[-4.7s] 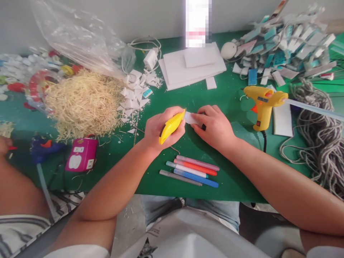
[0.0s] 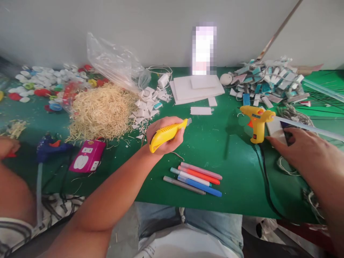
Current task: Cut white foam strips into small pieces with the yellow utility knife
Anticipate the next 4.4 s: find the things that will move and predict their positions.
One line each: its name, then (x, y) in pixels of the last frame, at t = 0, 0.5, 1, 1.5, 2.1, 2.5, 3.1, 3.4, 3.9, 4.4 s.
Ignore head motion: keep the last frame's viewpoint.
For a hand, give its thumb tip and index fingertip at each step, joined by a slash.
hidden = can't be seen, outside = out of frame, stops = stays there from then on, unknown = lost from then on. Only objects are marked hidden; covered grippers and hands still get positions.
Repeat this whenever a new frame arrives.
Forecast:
yellow utility knife: (168, 133) (171, 136) (164, 127) (164, 126) (164, 126) (165, 128) stops
narrow white foam strip: (201, 110) (201, 110) (201, 110) (201, 110) (198, 107) (198, 113) (202, 117) (200, 127) (196, 129) (198, 126)
wide white foam strip: (277, 130) (288, 140) (243, 130) (204, 122) (198, 131) stops
left hand: (182, 127)/(182, 123) (185, 129)/(185, 126) (177, 122)/(177, 116) (178, 121)/(176, 117) (176, 120)/(175, 116) (179, 122)/(177, 118) (179, 122)/(178, 118) (179, 122)/(178, 117) (180, 123)/(180, 118) (180, 123)/(181, 119)
right hand: (265, 136)/(269, 136) (282, 149)/(288, 155) unknown

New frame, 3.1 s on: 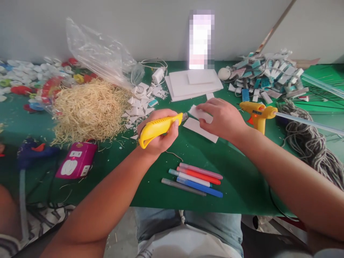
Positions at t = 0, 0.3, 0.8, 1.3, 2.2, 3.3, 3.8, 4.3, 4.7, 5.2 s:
yellow utility knife: (161, 128) (161, 127) (163, 128) (163, 128) (165, 122) (167, 122) (170, 125) (173, 121) (169, 126) (169, 127)
narrow white foam strip: (200, 114) (199, 125) (195, 127) (197, 123) (211, 111) stops
wide white foam strip: (200, 130) (200, 130) (200, 130) (200, 130) (194, 127) (194, 128) (195, 127) (195, 128) (195, 129) (193, 126)
left hand: (176, 120)/(175, 115) (176, 120)/(175, 115) (178, 122)/(177, 116) (178, 122)/(179, 117) (178, 117)/(176, 113) (180, 118)/(179, 115) (183, 119)/(182, 117) (184, 117)/(185, 117) (186, 118)/(183, 117) (183, 119)/(183, 118)
right hand: (201, 119)/(195, 110) (200, 128)/(193, 121) (195, 131)/(190, 124) (197, 124)/(191, 119) (195, 133)/(193, 128) (193, 134)/(193, 128) (192, 133)/(189, 126) (191, 133)/(189, 128) (190, 133)/(187, 126) (190, 130)/(188, 128)

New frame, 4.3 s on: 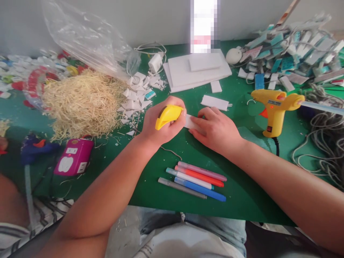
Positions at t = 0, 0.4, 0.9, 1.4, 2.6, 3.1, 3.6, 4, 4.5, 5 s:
yellow utility knife: (169, 115) (166, 121) (165, 122) (167, 124) (163, 134) (154, 132) (159, 118) (166, 123) (165, 128) (153, 126)
left hand: (183, 111)/(183, 111) (185, 111)/(182, 110) (182, 112)/(183, 111) (182, 115)/(183, 115) (178, 124)/(179, 127) (175, 122)/(175, 125) (180, 108)/(178, 106) (183, 113)/(183, 112) (180, 118)/(179, 121) (177, 111)/(174, 107)

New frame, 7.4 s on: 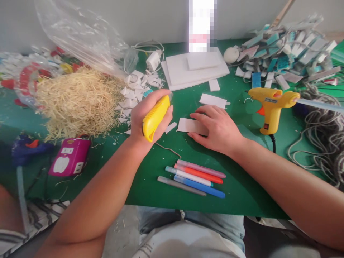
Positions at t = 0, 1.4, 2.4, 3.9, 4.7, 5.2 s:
yellow utility knife: (157, 116) hidden (165, 119) (149, 124) (154, 126) (160, 136)
wide white foam strip: (193, 126) (186, 128) (183, 131) stops
right hand: (191, 131)/(189, 118) (189, 132)/(183, 122) (184, 137)/(180, 127) (185, 138)/(182, 132) stops

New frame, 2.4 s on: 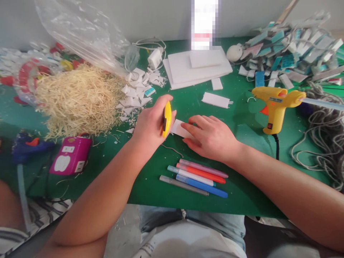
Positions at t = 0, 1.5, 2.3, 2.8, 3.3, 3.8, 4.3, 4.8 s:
yellow utility knife: (167, 118) (152, 123) (156, 125) (162, 135) (165, 135) (177, 131) (178, 135) (176, 138)
wide white foam strip: (185, 130) (185, 130) (186, 130) (186, 130) (191, 127) (198, 122) stops
left hand: (176, 114)/(174, 102) (172, 111)/(170, 111) (175, 116)/(175, 115) (178, 122)/(177, 121) (181, 122)/(183, 119) (189, 124)/(188, 118) (187, 125)/(190, 121) (186, 127)/(189, 126)
right hand: (186, 136)/(182, 127) (187, 137)/(184, 131) (186, 137)/(183, 132) (186, 136)/(182, 131) (192, 131)/(184, 120) (198, 127)/(194, 121) (197, 126)/(194, 124) (197, 126)/(194, 124)

